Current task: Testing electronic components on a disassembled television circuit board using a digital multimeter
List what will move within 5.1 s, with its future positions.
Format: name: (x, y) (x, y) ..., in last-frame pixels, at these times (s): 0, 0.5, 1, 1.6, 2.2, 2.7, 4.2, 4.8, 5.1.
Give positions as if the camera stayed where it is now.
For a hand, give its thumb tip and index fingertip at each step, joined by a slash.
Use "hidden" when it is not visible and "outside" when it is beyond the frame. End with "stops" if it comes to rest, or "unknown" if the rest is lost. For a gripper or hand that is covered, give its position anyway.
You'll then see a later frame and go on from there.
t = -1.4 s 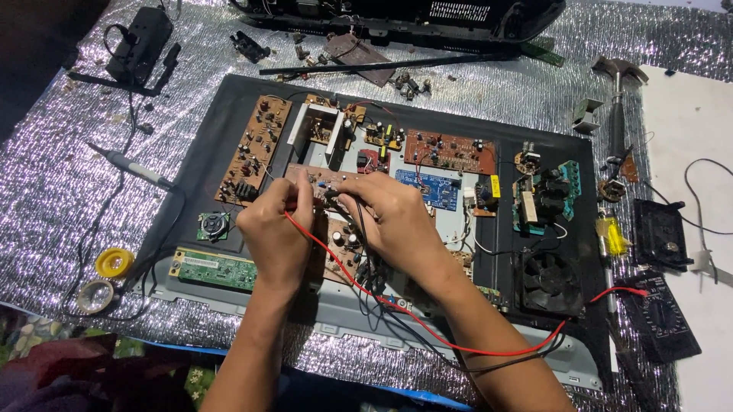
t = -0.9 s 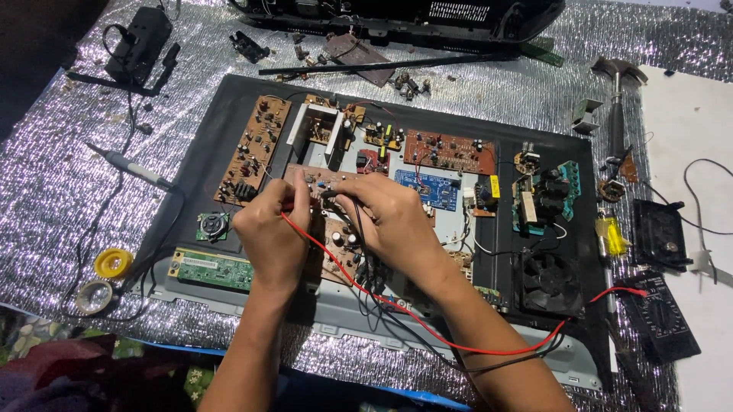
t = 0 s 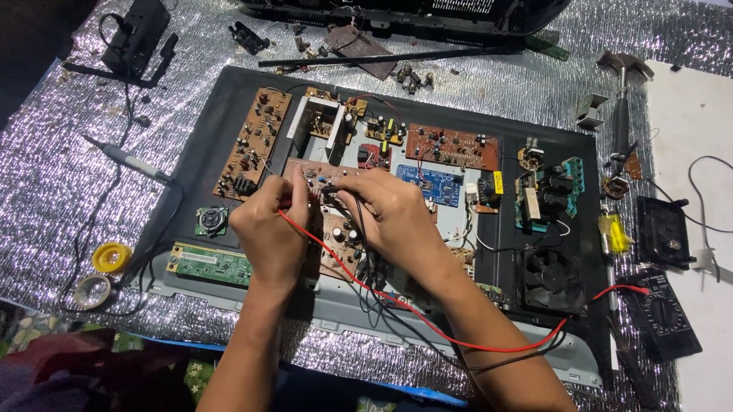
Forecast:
red multimeter probe: (284, 206) (280, 208) (281, 207) (280, 208) (277, 194) (278, 184) (287, 188) (322, 181) (331, 178)
black multimeter probe: (338, 190) (336, 191) (335, 190) (335, 191) (334, 191) (336, 190) (366, 162) (397, 167) (393, 169)
left hand: (297, 169)/(296, 203) (292, 167)/(293, 205) (292, 169)/(293, 205) (290, 166)/(292, 202) (290, 161)/(290, 193) (287, 154)/(287, 187) (298, 152)/(300, 184) (338, 149)/(333, 179) (349, 150)/(340, 174)
right hand: (343, 194)/(335, 186) (342, 193)/(332, 184) (344, 192)/(331, 184) (342, 194)/(331, 186) (340, 192)/(330, 185) (339, 192)/(329, 185) (376, 168)/(368, 161) (411, 160)/(398, 155) (404, 168)/(394, 162)

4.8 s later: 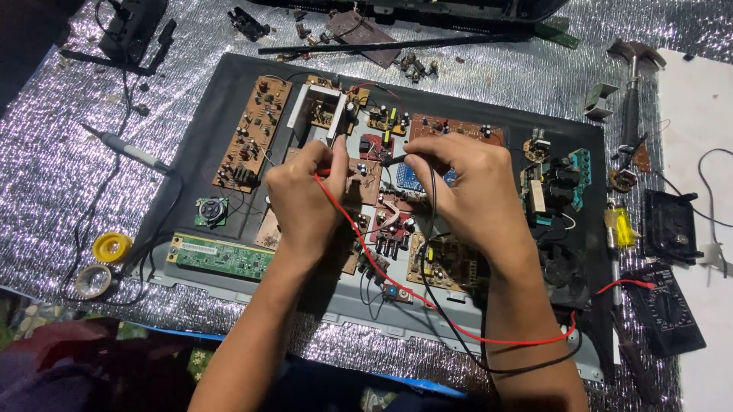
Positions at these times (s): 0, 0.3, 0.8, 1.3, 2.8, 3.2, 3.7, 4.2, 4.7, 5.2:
red multimeter probe: (324, 173) (334, 170) (338, 171) (342, 173) (333, 175) (332, 172) (340, 174) (330, 171) (326, 173) (325, 175)
black multimeter probe: (401, 159) (396, 161) (391, 158) (388, 161) (404, 156) (379, 164) (376, 166) (373, 169) (366, 169) (365, 169)
left hand: (340, 140)/(335, 171) (351, 141)/(342, 166) (351, 142)/(348, 170) (354, 142)/(351, 173) (343, 144)/(338, 174) (342, 145)/(338, 169) (348, 144)/(347, 173) (341, 140)/(340, 169) (336, 145)/(334, 174) (336, 147)/(334, 176)
right hand: (415, 152)/(401, 146) (408, 160)/(397, 154) (405, 158)/(395, 153) (402, 160)/(390, 155) (420, 166)/(416, 144) (387, 172)/(386, 157) (378, 168)/(373, 165) (373, 172)/(367, 169) (369, 172)/(362, 165) (369, 173)/(360, 165)

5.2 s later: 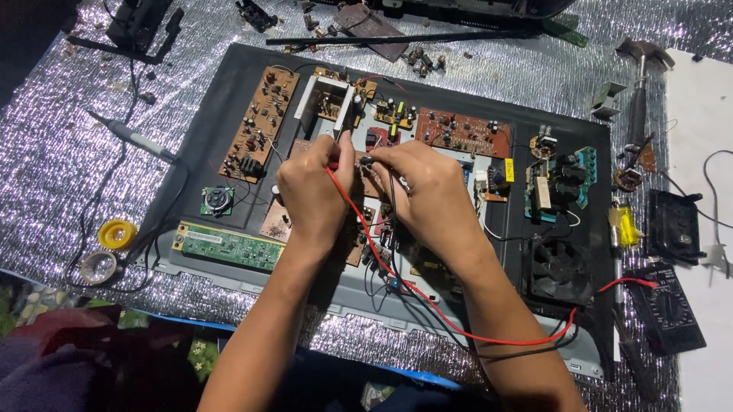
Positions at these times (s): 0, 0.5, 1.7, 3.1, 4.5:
red multimeter probe: (332, 166) (328, 166) (325, 166) (324, 166) (305, 167)
black multimeter probe: (373, 160) (371, 161) (367, 162) (365, 162) (348, 160)
left hand: (344, 138)/(341, 168) (339, 133)/(336, 164) (335, 133)/(334, 165) (334, 133)/(333, 165) (318, 133)/(317, 162)
right hand: (378, 165)/(368, 157) (375, 163)/(367, 157) (372, 166)/(365, 158) (369, 167)/(362, 160) (354, 167)/(344, 157)

